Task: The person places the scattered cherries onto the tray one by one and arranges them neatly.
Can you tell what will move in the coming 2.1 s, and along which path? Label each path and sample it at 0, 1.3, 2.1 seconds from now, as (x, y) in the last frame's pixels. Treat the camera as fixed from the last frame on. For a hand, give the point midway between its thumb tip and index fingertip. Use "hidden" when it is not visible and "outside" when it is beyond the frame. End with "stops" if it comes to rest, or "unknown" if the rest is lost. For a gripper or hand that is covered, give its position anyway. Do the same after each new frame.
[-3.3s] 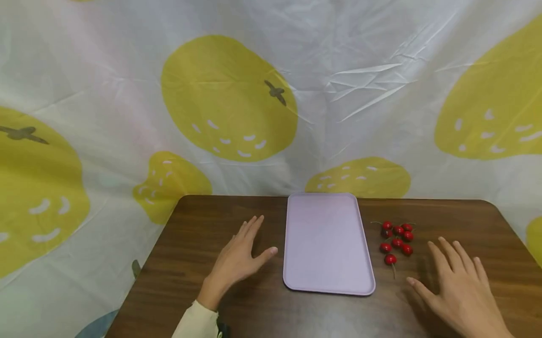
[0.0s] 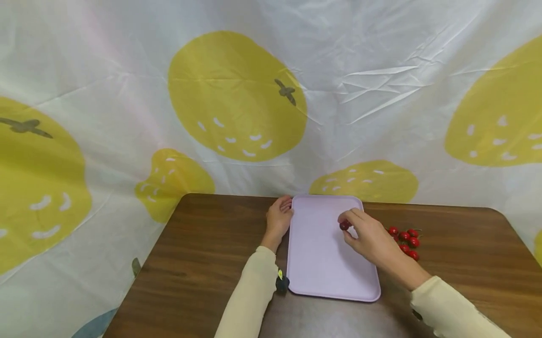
red cherry: (345, 224) (314, 207) (314, 208)
right hand: (342, 224) (313, 208) (331, 216)

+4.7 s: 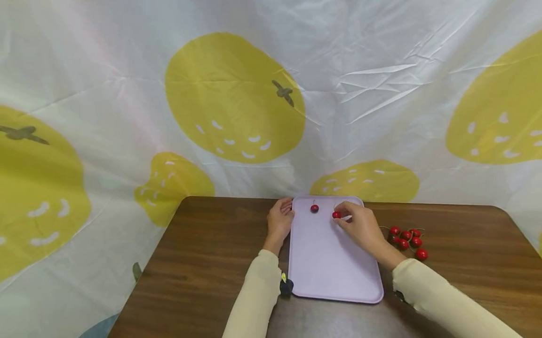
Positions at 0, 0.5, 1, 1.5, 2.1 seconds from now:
red cherry: (336, 215) (323, 207) stops
right hand: (335, 213) (322, 208) (321, 207) (326, 208) (387, 227)

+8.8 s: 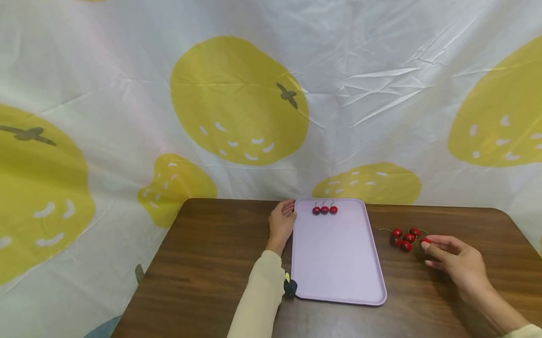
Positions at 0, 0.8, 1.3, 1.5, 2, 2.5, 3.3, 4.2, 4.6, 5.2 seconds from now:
red cherry: (426, 242) (334, 229) (319, 227) stops
red cherry: (406, 246) (406, 246) (406, 246) (406, 246) (406, 246) (406, 246) hidden (406, 244) (405, 243) (399, 237)
right hand: (416, 237) (332, 227) (319, 224) (317, 224) (316, 222) (327, 219) (400, 235) (400, 240) (400, 239) (393, 233)

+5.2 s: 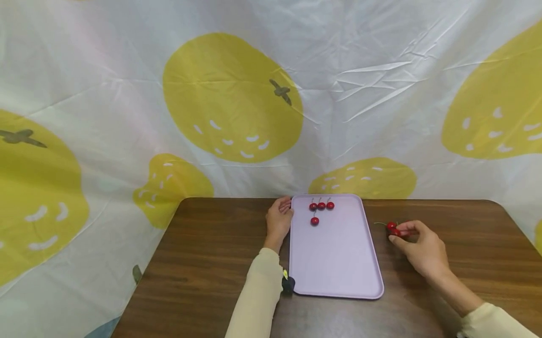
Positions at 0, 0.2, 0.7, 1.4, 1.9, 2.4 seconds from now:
red cherry: (395, 232) (382, 229) (347, 223) (327, 221) stops
right hand: (389, 228) (377, 226) (346, 222) (327, 219) (324, 219) (338, 224)

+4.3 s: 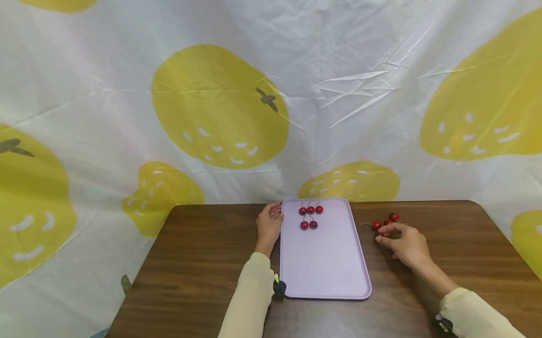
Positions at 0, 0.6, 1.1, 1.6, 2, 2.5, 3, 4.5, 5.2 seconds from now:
dark red cherry: (379, 235) (343, 228) (324, 226) (321, 223) (321, 224) (321, 224) (321, 224) (321, 224) hidden
red cherry: (376, 225) (376, 225) (376, 225) (376, 225) (376, 225) (376, 225) (376, 225) (338, 227) (309, 238)
right hand: (374, 231) (342, 226) (324, 223) (320, 220) (321, 219) (352, 214) (374, 218) (335, 225) (307, 237)

